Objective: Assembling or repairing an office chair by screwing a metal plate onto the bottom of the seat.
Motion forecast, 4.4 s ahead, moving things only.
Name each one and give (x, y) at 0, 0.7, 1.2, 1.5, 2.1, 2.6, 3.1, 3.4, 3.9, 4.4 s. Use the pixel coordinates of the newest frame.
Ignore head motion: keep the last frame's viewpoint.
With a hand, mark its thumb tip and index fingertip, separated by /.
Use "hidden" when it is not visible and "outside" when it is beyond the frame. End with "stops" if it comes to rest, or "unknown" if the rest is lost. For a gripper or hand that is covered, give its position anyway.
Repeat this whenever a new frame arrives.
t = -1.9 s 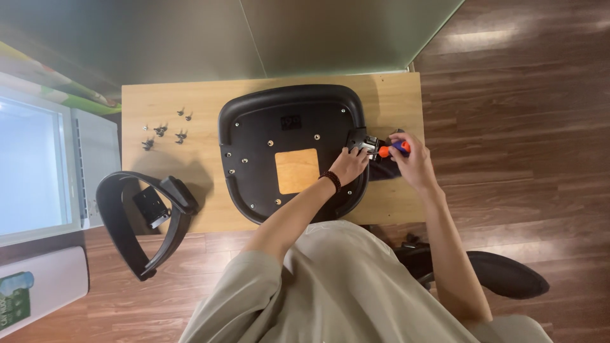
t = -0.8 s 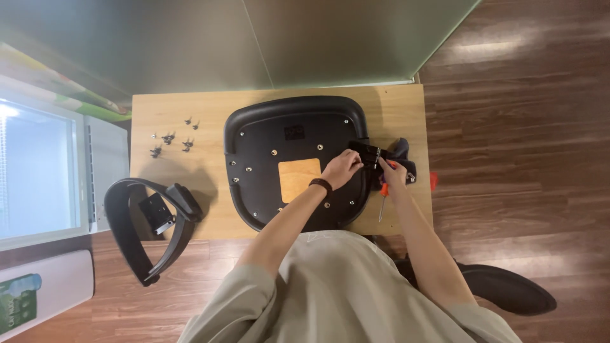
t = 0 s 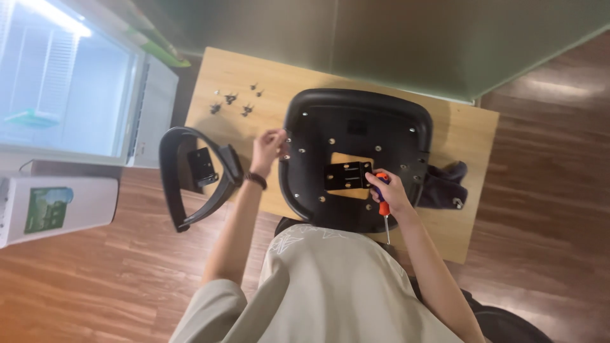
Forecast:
orange and blue screwdriver: (383, 204) (343, 180) (337, 174) (335, 174) (330, 177) (324, 187) (340, 193) (349, 200) stops
black metal hinge plate: (348, 175) (309, 154) (307, 146) (306, 146) (299, 152) (220, 168) (197, 185) (201, 189) (208, 180) (211, 178)
left hand: (283, 132)/(284, 133) (258, 94)/(255, 93) (263, 97)/(262, 94) (264, 102)/(262, 98) (291, 144)/(291, 141) (215, 175)/(215, 172) (191, 189)/(188, 187) (188, 182)/(189, 180) (186, 171)/(209, 169) (212, 172)/(203, 173)
right hand: (367, 175)/(370, 176) (325, 154)/(332, 157) (323, 148)/(328, 151) (321, 147)/(327, 150) (313, 150)/(318, 152) (297, 167)/(295, 165) (314, 172)/(313, 170) (325, 175)/(323, 174) stops

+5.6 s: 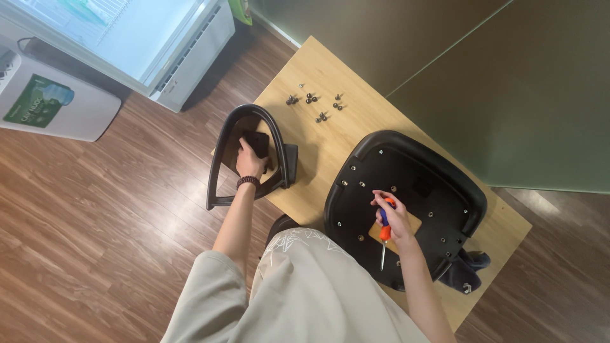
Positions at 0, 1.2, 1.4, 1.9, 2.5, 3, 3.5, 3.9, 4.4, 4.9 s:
left hand: (269, 159)/(241, 136) (271, 161)/(245, 142) (271, 161)/(244, 143) (272, 160)/(241, 142) (272, 161)/(243, 142) (270, 159)/(244, 143) (267, 160)/(245, 145) (267, 159)/(243, 144) (267, 157)/(245, 141) (272, 148)/(254, 133)
right hand: (377, 197)/(373, 193) (376, 199)/(372, 195) (377, 198)/(372, 195) (374, 199)/(370, 194) (374, 199)/(370, 196) (374, 198)/(369, 195) (376, 199)/(371, 196) (376, 199)/(372, 197) (379, 199)/(375, 196) (397, 197)/(397, 190)

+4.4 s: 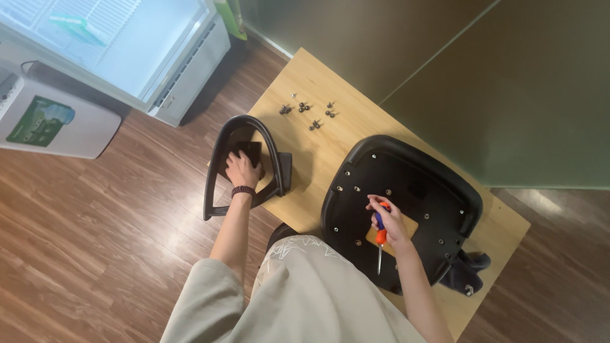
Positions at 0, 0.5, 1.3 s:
orange and blue screwdriver: (381, 233) (385, 222) (395, 220)
left hand: (261, 165)/(239, 151) (265, 156)/(247, 142) (382, 212)/(380, 209)
right hand: (373, 201)/(369, 198) (391, 198)/(390, 191) (405, 227)/(410, 224)

